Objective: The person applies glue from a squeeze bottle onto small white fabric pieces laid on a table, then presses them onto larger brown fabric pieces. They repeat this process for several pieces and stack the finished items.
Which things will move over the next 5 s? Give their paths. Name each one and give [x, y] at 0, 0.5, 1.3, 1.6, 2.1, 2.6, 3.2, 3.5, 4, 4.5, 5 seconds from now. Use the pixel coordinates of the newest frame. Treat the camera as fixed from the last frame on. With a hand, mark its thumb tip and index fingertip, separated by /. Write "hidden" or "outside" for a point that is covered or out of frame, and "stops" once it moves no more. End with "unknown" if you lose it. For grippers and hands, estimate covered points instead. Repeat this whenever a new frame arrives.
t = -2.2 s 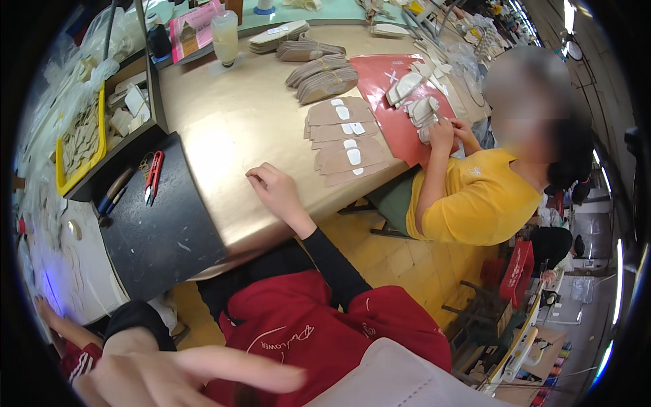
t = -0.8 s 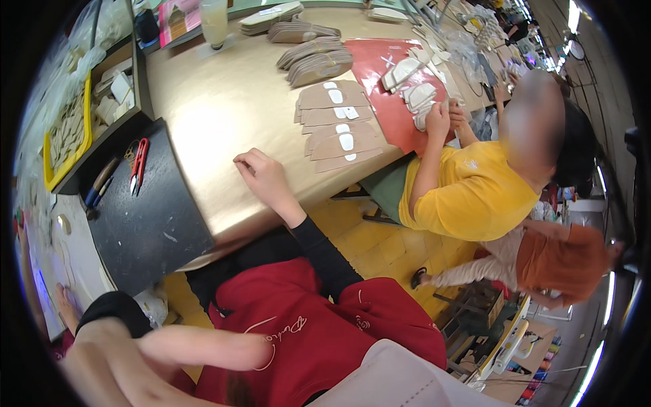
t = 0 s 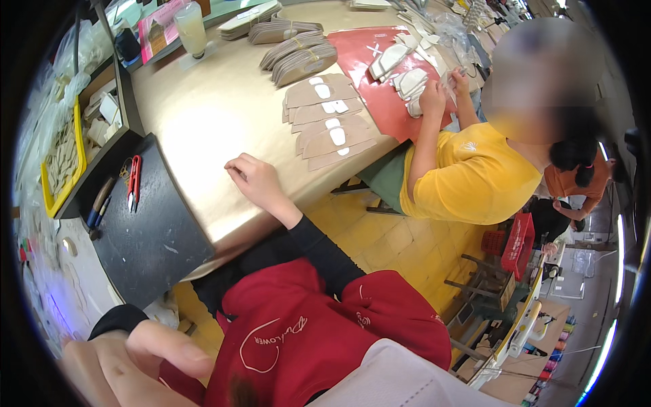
left hand: [169, 319]/[88, 310] [150, 253]/[115, 389] unknown
right hand: [233, 170]/[232, 170] [234, 170]/[232, 169] [233, 168]/[232, 166] [236, 169]/[235, 167] [236, 167]/[235, 166] [241, 165]/[239, 164] [244, 160]/[242, 158] stops

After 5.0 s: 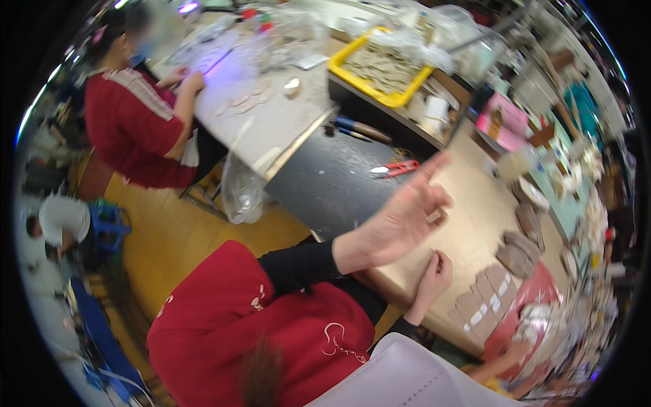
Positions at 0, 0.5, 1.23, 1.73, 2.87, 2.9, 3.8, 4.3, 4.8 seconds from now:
red thread snips: [396, 169] [396, 169] [397, 169] [368, 156] [348, 140] stops
bunch of yellow rubber bands: [403, 160] [403, 160] [403, 160] [403, 160] [403, 160] [403, 160] [403, 160] [399, 168] [394, 175]
left hand: [425, 185]/[447, 156] [435, 351]/[447, 345] [385, 190]/[385, 173] [351, 164]/[346, 150] [402, 205]/[405, 198] [400, 205]/[403, 197] [400, 218]/[397, 220] [406, 209]/[413, 175] [401, 185]/[400, 179]
right hand: [437, 255]/[437, 253] [431, 219]/[432, 212] [405, 209]/[408, 201] [403, 208]/[406, 201] [406, 211]/[409, 204] [404, 212]/[408, 206] [404, 214]/[408, 215] [410, 208]/[412, 206] [420, 207]/[420, 204]

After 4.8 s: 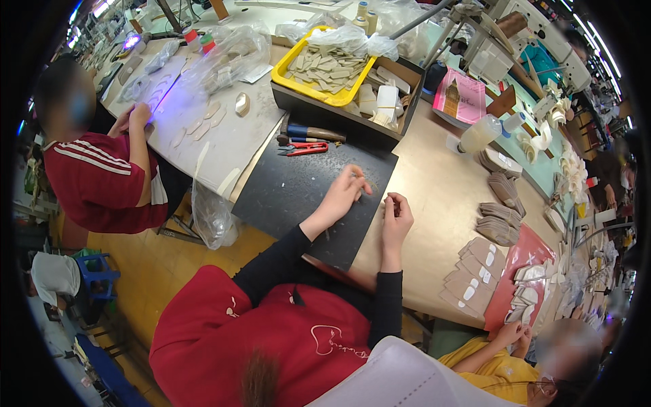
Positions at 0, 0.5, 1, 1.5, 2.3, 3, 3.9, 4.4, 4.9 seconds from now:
bunch of yellow rubber bands: [355, 174] [361, 180] [367, 186] [373, 192] [386, 225] [371, 217] [365, 204] [420, 139] [420, 139]
left hand: [365, 180]/[363, 175] [341, 145]/[337, 141] [373, 186]/[371, 184] [374, 200]/[373, 197] [386, 240]/[390, 238] [375, 223]/[380, 223] [351, 209]/[357, 193] [316, 169]/[314, 148] [314, 150]/[310, 139]
right hand: [389, 197]/[388, 195] [385, 199]/[384, 196] [381, 200]/[382, 192] [378, 205]/[379, 201] [412, 202]/[410, 202] [373, 222]/[375, 197] [377, 205]/[375, 196] [429, 165]/[443, 161] [424, 169]/[432, 161]

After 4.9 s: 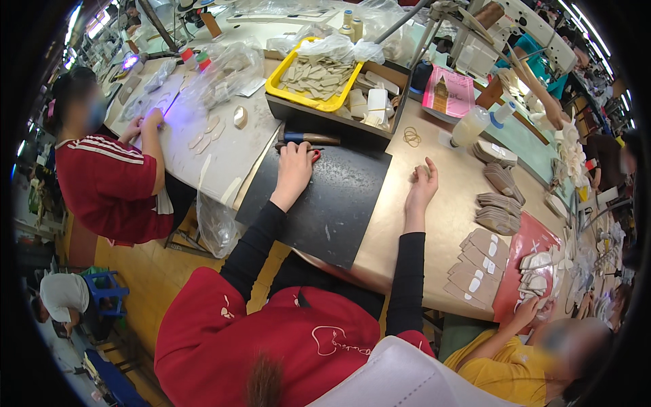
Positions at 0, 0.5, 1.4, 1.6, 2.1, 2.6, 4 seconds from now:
red thread snips: [312, 156] [306, 175] [306, 175] [306, 175] [306, 175] [306, 175] hidden
bunch of hand tools (wood-handled tool, blue pen, brush): [309, 138] [309, 141] [312, 135] [313, 112] [381, 76] [382, 100] hidden
left hand: [311, 156]/[306, 146] [302, 157]/[300, 155] [313, 145]/[306, 137] [313, 126]/[307, 130] [387, 86]/[385, 93] [381, 90]/[378, 81] [341, 164]/[363, 184]
right hand: [419, 166]/[426, 158] [417, 167]/[423, 158] [418, 166]/[421, 158] [418, 167]/[420, 159] [419, 164]/[419, 157] [417, 163]/[417, 156] [382, 179]/[390, 171]

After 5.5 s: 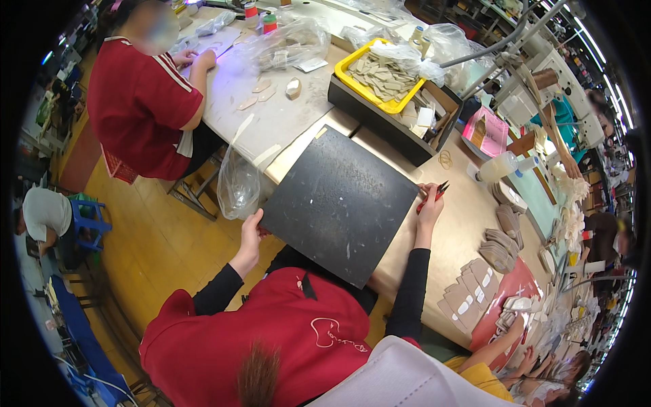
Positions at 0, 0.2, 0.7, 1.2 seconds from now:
red thread snips: [432, 197] [445, 204] [388, 285] [377, 274]
left hand: [260, 210]/[265, 219] [264, 192]/[267, 199] [278, 187]/[271, 206] [279, 184]/[273, 202]
right hand: [435, 185]/[426, 184] [445, 195]/[438, 189] [384, 275]/[372, 281] [365, 266]/[362, 274]

